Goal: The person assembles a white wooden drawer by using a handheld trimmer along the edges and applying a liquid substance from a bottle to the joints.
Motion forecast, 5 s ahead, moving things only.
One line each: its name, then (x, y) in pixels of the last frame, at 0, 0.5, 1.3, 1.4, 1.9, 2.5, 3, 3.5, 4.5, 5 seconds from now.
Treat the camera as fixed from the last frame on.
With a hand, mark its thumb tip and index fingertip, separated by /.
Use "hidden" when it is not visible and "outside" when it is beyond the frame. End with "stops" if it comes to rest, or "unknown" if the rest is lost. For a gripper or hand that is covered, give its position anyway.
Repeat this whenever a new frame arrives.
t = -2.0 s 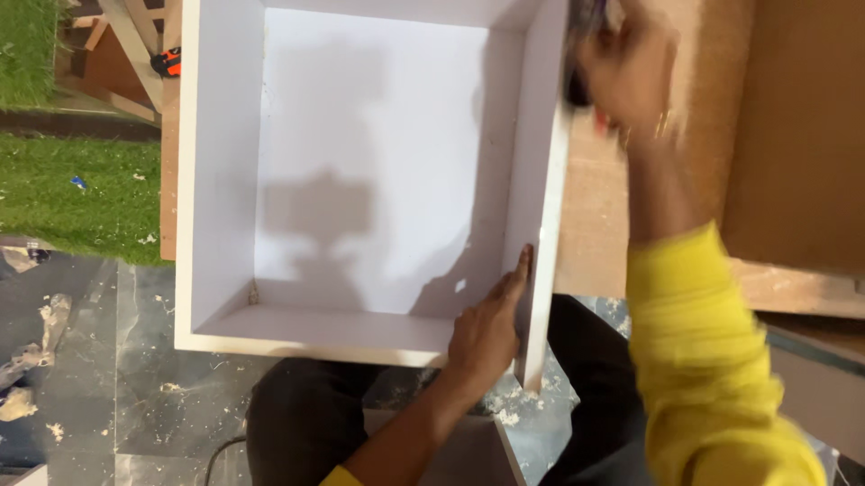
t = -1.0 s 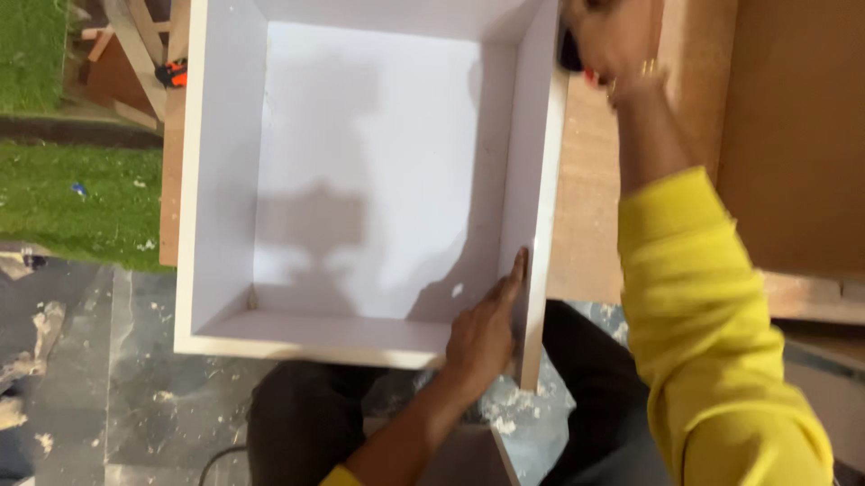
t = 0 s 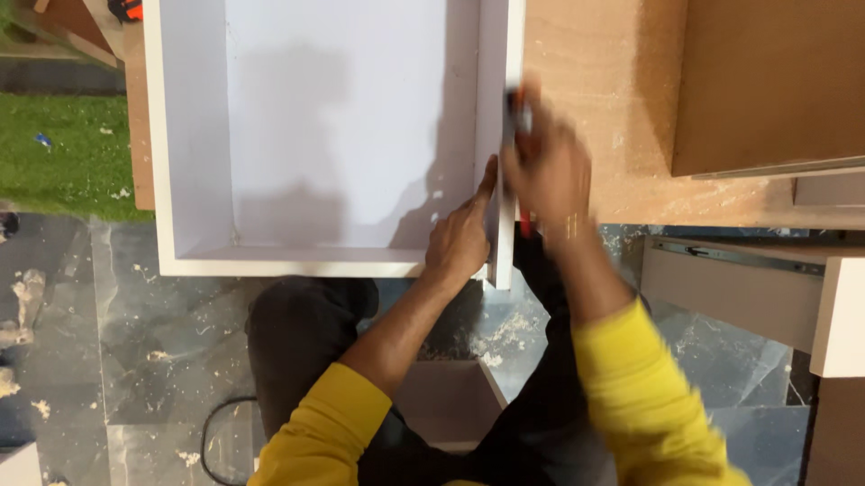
small orange and black hand plane: (522, 146) (521, 172) (525, 125) (519, 158) (519, 174) (518, 285) (516, 210) (528, 78) (519, 244) (514, 328)
right hand: (510, 152)/(534, 95) (505, 170)/(531, 115) (508, 137)/(535, 78) (505, 169)/(531, 112) (508, 171)/(530, 121) (504, 277)/(530, 229) (503, 212)/(525, 168) (517, 82)/(534, 53) unknown

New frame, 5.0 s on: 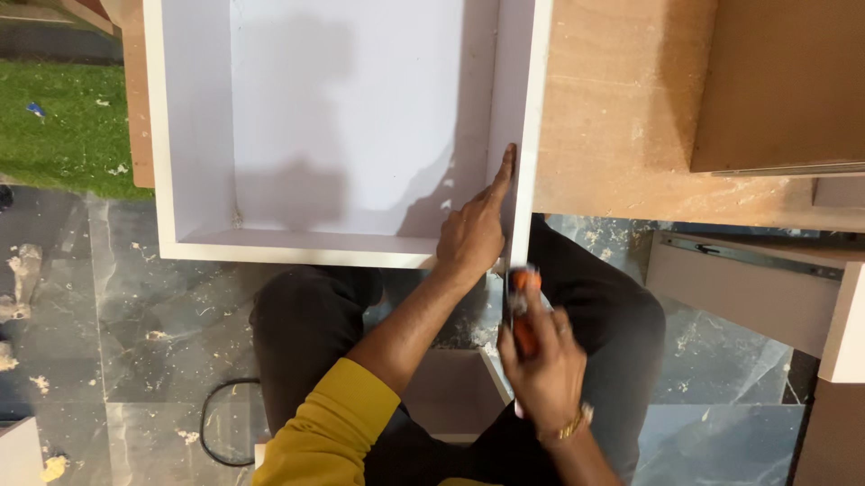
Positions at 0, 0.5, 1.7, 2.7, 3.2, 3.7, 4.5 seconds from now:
small orange and black hand plane: (523, 327) outside (527, 335) (540, 93) outside (553, 45) outside
right hand: (506, 317)/(534, 267) outside (510, 328)/(538, 279) (527, 94)/(551, 66) outside (547, 54)/(569, 0) outside

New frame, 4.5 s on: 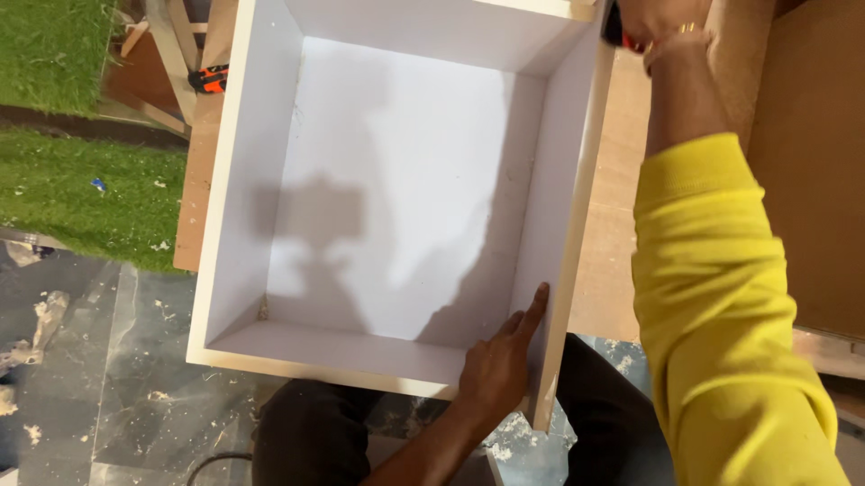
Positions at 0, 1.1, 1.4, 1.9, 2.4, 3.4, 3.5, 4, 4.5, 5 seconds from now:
small orange and black hand plane: (619, 16) (618, 25) (576, 295) (606, 120) (607, 156) (620, 65) (614, 150) (567, 362) (575, 359) (582, 287)
right hand: outside outside (561, 290)/(586, 252) (597, 116)/(624, 67) (598, 156)/(614, 128) (619, 61)/(652, 14) (604, 146)/(635, 92) (552, 355)/(586, 310) (560, 351)/(596, 304) (566, 286)/(597, 240)

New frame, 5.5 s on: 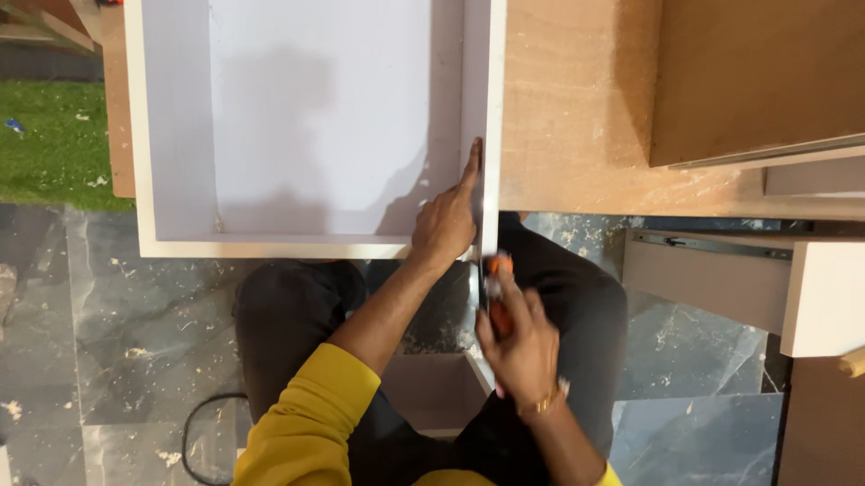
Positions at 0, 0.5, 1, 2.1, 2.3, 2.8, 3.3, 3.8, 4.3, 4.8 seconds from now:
small orange and black hand plane: (497, 312) (497, 210) (505, 124) (499, 308) (501, 260) (507, 196) (507, 97) (499, 312) (499, 165) (507, 138)
right hand: (486, 301)/(506, 255) (486, 210)/(505, 158) (489, 130)/(515, 73) (485, 294)/(510, 242) (489, 254)/(511, 207) (497, 195)/(516, 147) (493, 94)/(516, 43) (485, 300)/(507, 251) (488, 170)/(512, 113) (492, 131)/(516, 79)

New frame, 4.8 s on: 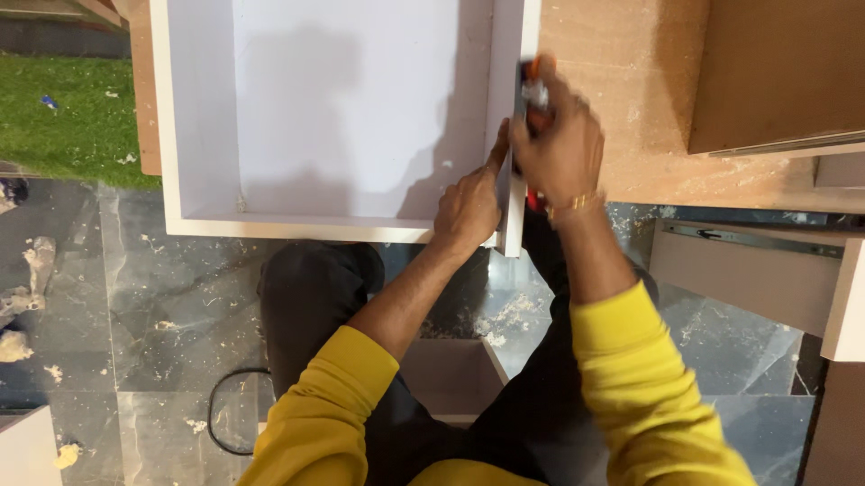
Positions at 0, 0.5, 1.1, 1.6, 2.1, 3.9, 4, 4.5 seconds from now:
small orange and black hand plane: (534, 119) (522, 294) (521, 297) outside (550, 26) outside outside (532, 213)
right hand: (518, 112)/(547, 55) (507, 290)/(533, 241) (505, 293)/(532, 243) outside (541, 26)/outside outside outside (513, 205)/(546, 146)

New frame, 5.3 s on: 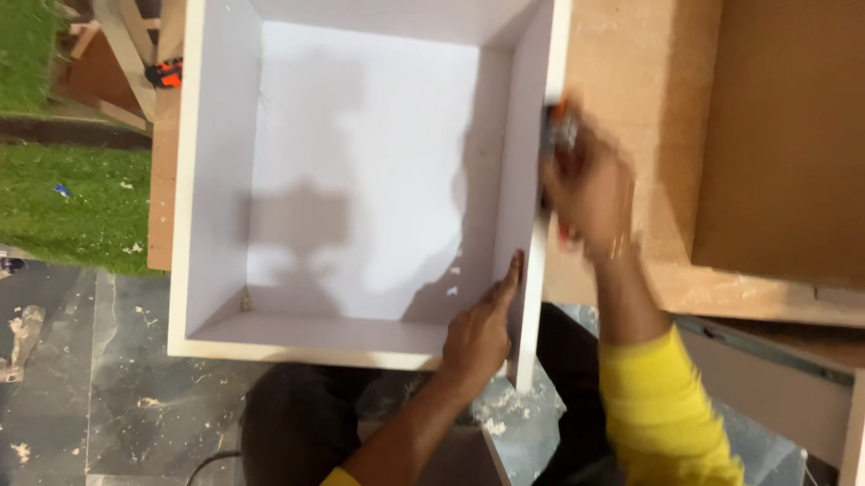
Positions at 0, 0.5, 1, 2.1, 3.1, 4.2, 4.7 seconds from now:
small orange and black hand plane: (562, 159) (563, 165) (575, 48) (571, 57) outside outside (538, 427)
right hand: (553, 158)/(577, 105) (551, 162)/(576, 113) (572, 55)/(593, 8) (565, 46)/outside outside outside (521, 413)/(554, 363)

